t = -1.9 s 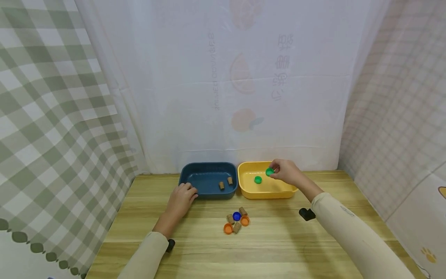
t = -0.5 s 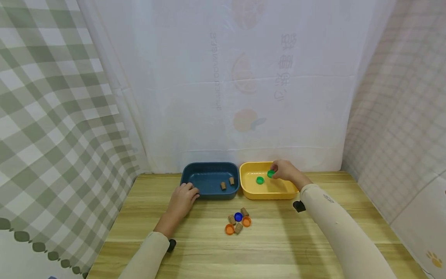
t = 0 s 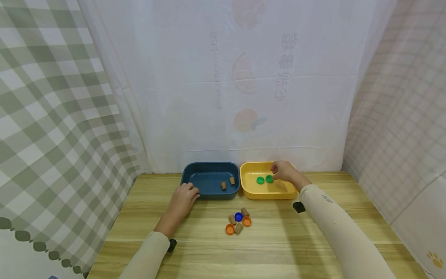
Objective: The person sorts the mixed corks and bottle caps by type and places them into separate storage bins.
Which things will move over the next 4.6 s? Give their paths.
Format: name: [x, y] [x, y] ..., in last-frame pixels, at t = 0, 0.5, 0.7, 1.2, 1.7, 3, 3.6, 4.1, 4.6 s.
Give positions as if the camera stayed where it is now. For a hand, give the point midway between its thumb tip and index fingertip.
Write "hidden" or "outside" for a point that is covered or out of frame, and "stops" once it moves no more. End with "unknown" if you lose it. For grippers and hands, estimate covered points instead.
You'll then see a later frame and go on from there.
right hand: [277, 175] [276, 174] [275, 173] [276, 174] [279, 181] [262, 213] [252, 222] stops

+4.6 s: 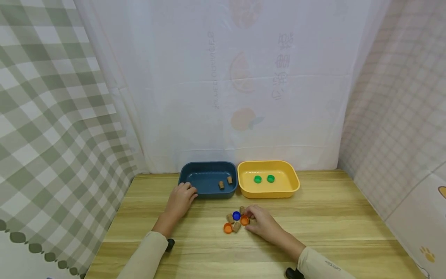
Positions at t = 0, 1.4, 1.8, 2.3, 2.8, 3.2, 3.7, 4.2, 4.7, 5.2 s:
orange bottle cap: [245, 220] [254, 211] [260, 202] [265, 188] [270, 176] [269, 173] [267, 175] [267, 176] [265, 182] [265, 182]
right hand: [249, 223] [258, 214] [265, 204] [270, 190] [276, 179] stops

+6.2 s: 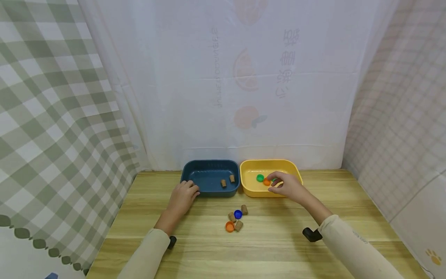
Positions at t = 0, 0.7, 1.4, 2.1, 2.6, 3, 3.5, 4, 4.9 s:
brown cork: [244, 209] [244, 209] [244, 210] [244, 209] [244, 209] [245, 209] [247, 203] [243, 188] [235, 173]
right hand: [273, 187] [258, 203] [248, 210] [247, 212] [248, 212] [249, 212] [251, 206] [247, 191] [238, 175]

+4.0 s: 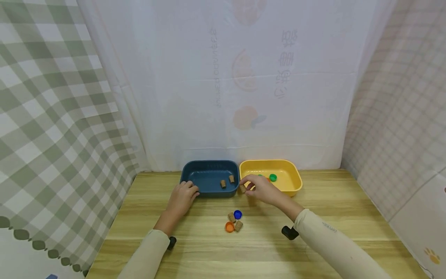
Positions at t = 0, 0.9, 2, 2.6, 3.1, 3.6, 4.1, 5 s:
brown cork: [242, 188] [235, 173] [229, 172] [227, 183] stops
right hand: [247, 191] [238, 175] [233, 173] [233, 174] [231, 175] [234, 183] [241, 197] [242, 215]

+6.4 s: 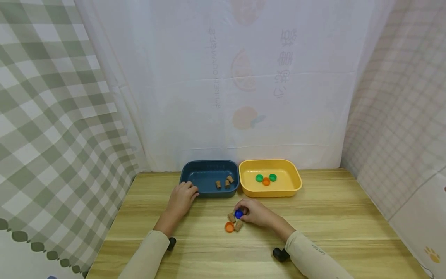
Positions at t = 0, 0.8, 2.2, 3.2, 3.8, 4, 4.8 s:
blue bottle cap: [239, 214] [245, 205] [259, 174] [256, 173] [250, 181] stops
right hand: [242, 216] [248, 208] [263, 177] [259, 175] [259, 177] [258, 177] [259, 183]

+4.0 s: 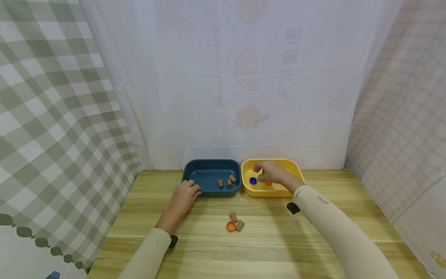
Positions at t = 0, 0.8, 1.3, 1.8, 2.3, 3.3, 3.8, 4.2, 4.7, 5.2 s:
brown cork: [240, 226] [240, 226] [240, 226] [240, 226] [240, 226] [240, 225] [241, 224] [242, 222] [245, 213] [246, 196]
right hand: [261, 177] [262, 182] [262, 193] [257, 208] [247, 223] [245, 230] [246, 228] [248, 225] [251, 216] [252, 198]

